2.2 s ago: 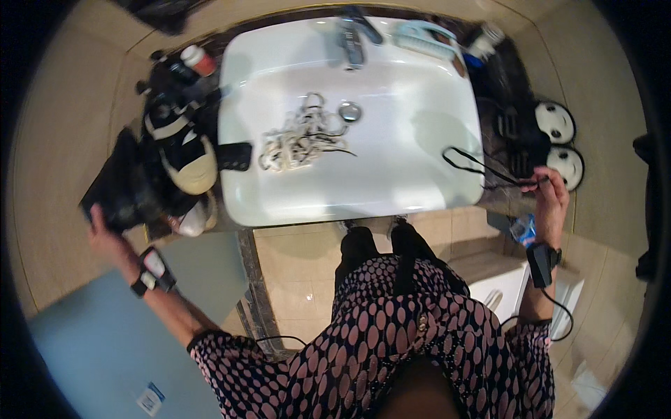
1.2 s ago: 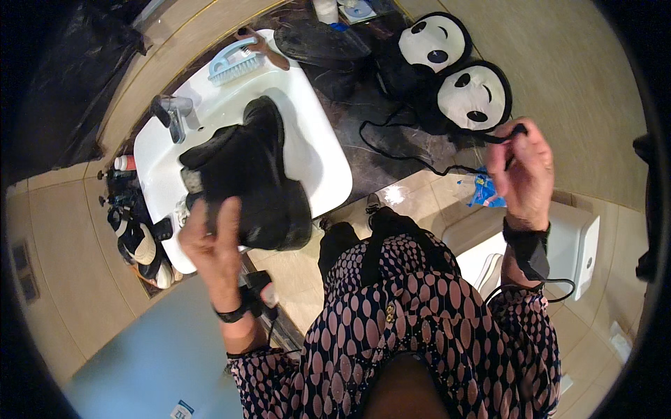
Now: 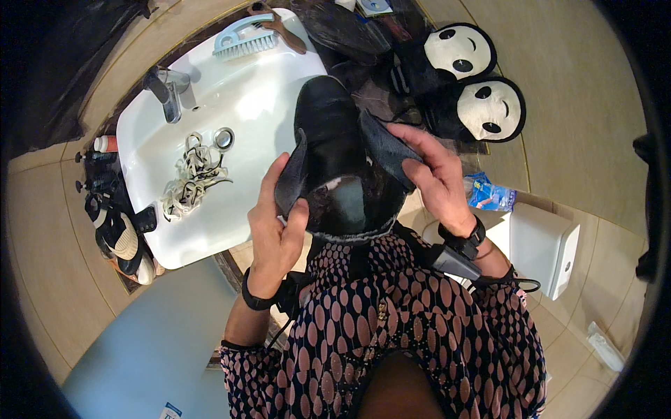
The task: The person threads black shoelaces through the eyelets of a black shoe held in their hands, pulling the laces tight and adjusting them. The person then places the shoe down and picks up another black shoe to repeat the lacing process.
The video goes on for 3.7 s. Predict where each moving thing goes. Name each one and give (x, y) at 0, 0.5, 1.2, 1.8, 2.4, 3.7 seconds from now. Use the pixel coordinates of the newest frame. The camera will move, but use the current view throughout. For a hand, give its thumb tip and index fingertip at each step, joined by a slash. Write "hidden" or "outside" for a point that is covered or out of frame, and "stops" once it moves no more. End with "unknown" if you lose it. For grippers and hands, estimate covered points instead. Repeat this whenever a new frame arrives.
black leather boot: (338, 162) (339, 166) (351, 174) stops
black shoelace: (401, 117) (388, 117) (396, 108) (389, 96) (363, 101) (366, 102)
left hand: (299, 200)/(283, 158) (305, 201)/(291, 164) (316, 106)/(323, 80) (344, 95)/(348, 98) (343, 96)/(345, 90) (356, 98)/(354, 105)
right hand: (406, 162)/(394, 129) (409, 179)/(395, 139) (423, 109)/(404, 88) (424, 98)/(406, 85) (377, 108)/(370, 97) (373, 101)/(373, 101)

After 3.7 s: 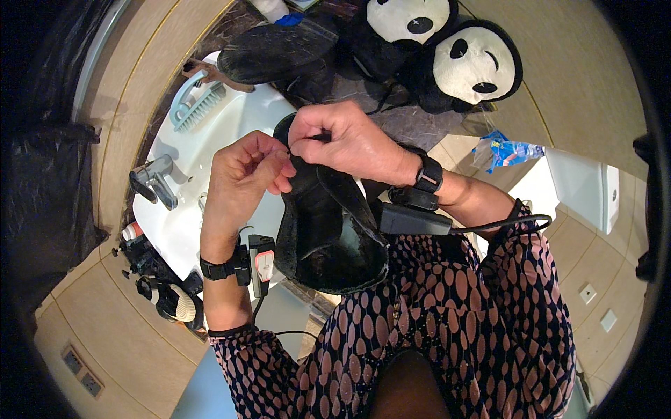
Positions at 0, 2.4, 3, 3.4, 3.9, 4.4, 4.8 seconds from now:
black leather boot: (327, 218) (337, 214) (342, 216) (351, 213) (356, 207) (358, 203) (352, 211)
black shoelace: (294, 150) (359, 166) (356, 125) (365, 117) (363, 112) (360, 112) (359, 116)
left hand: (283, 151)/(287, 156) (327, 189)/(331, 174) (344, 168)/(347, 166) (355, 158)/(354, 160) (361, 155)/(359, 156) (364, 154)/(359, 154) (348, 159)/(329, 164)
right hand: (297, 148)/(300, 146) (353, 173)/(352, 169) (362, 167)/(358, 167) (371, 163)/(368, 162) (375, 161)/(367, 158) (374, 162)/(370, 159) (376, 167)/(373, 165)

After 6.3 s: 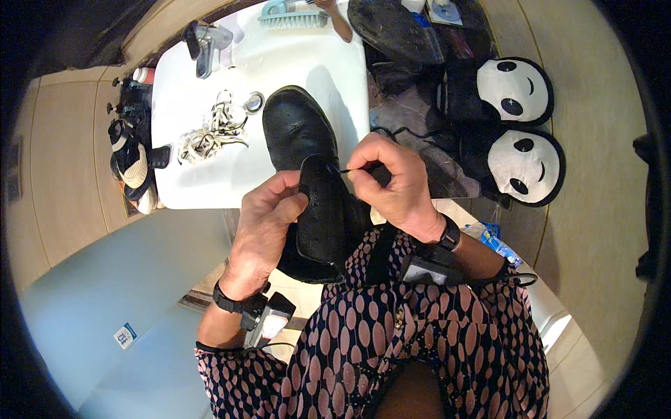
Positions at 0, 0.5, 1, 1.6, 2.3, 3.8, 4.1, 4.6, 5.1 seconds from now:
black leather boot: (315, 186) (294, 198) (292, 194) (290, 197) (293, 191) (303, 185) (303, 187) (305, 194) (314, 224)
black shoelace: (386, 136) (368, 158) (382, 160) (385, 157) (383, 155) (380, 143) (302, 196) (298, 176) (252, 165)
left hand: (304, 199)/(316, 182) (287, 216)/(295, 197) (270, 217)/(277, 194) (273, 221)/(278, 188) (279, 208)/(287, 192) (309, 204)/(312, 200) (283, 195)/(283, 194) (296, 197)/(289, 171) (343, 213)/(329, 186)
right hand: (354, 172)/(357, 167) (314, 188)/(313, 187) (307, 191)/(306, 189) (297, 188)/(303, 188) (292, 203)/(302, 199) (311, 206)/(316, 190) (315, 205)/(327, 185) (308, 186)/(313, 178) (258, 168)/(272, 163)

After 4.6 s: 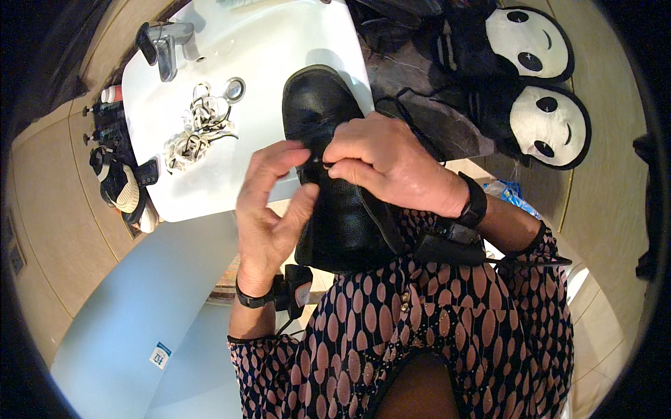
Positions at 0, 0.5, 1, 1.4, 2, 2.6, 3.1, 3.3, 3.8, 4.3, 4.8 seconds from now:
black leather boot: (333, 183) (347, 215) (351, 184) (353, 176) (354, 167) (359, 161) (354, 169) (354, 169) (358, 169) (357, 169) (353, 176)
black shoelace: (319, 162) (265, 163) (330, 147) (325, 135) (262, 200) (243, 205) (284, 130) (400, 122) (427, 113) (510, 151) (282, 152)
left hand: (319, 188)/(304, 157) (379, 196)/(352, 166) (316, 147)/(341, 145) (319, 145)/(335, 138) (87, 262)/(85, 260) (87, 279)/(89, 279) (194, 175)/(200, 177) (358, 163)/(332, 169) (378, 164)/(358, 169) (368, 161)/(354, 161) (133, 90)/(173, 76)
right hand: (333, 172)/(337, 161) (274, 165)/(291, 155) (266, 84)/(261, 54) (376, 194)/(355, 127) (388, 187)/(367, 143) (390, 163)/(380, 141) (384, 144)/(387, 158) (407, 128)/(404, 132) (436, 121)/(432, 124) unknown

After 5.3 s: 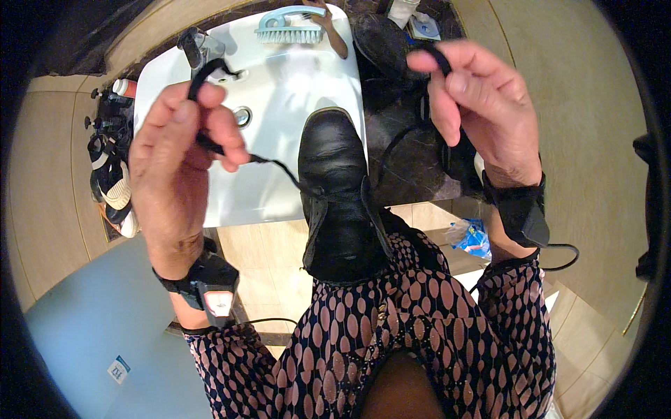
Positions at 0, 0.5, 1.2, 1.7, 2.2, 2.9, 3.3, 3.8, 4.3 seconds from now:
black leather boot: (338, 199) (338, 199) (338, 199) (338, 199) (331, 194) (323, 215) (323, 214) (326, 212) (327, 210)
black shoelace: (283, 170) (293, 163) (360, 98) (356, 110) (379, 141) (375, 136) stops
left hand: (176, 105)/(217, 89) (241, 98)/(272, 82) (332, 148)/(341, 144) (292, 164)/(291, 154) (323, 227)/(305, 208) (282, 214)/(292, 205) (288, 217)/(296, 209) (301, 214)/(299, 205) (301, 215)/(299, 207)
right hand: (450, 64)/(409, 52) (419, 105)/(411, 94) (366, 43)/(335, 37) (455, 3)/(437, 1) (323, 233)/(320, 231) (308, 197)/(315, 196) (309, 198)/(316, 198) (311, 201)/(319, 202) (307, 202)/(302, 197)

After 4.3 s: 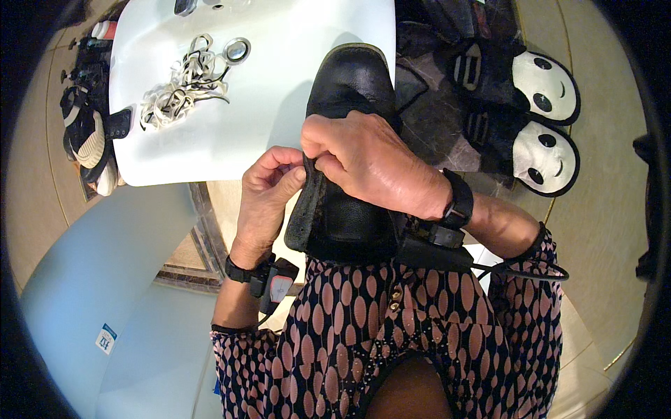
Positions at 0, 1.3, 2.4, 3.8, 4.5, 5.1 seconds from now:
black leather boot: (344, 168) (348, 155) stops
black shoelace: (417, 84) (202, 209) (274, 157) hidden outside (342, 38)
left hand: (309, 170)/(306, 159) (64, 261)/(72, 268) (39, 207)/(47, 191) unknown
right hand: (320, 155)/(314, 149) (302, 204)/(311, 173) (458, 69)/(433, 58) outside unknown

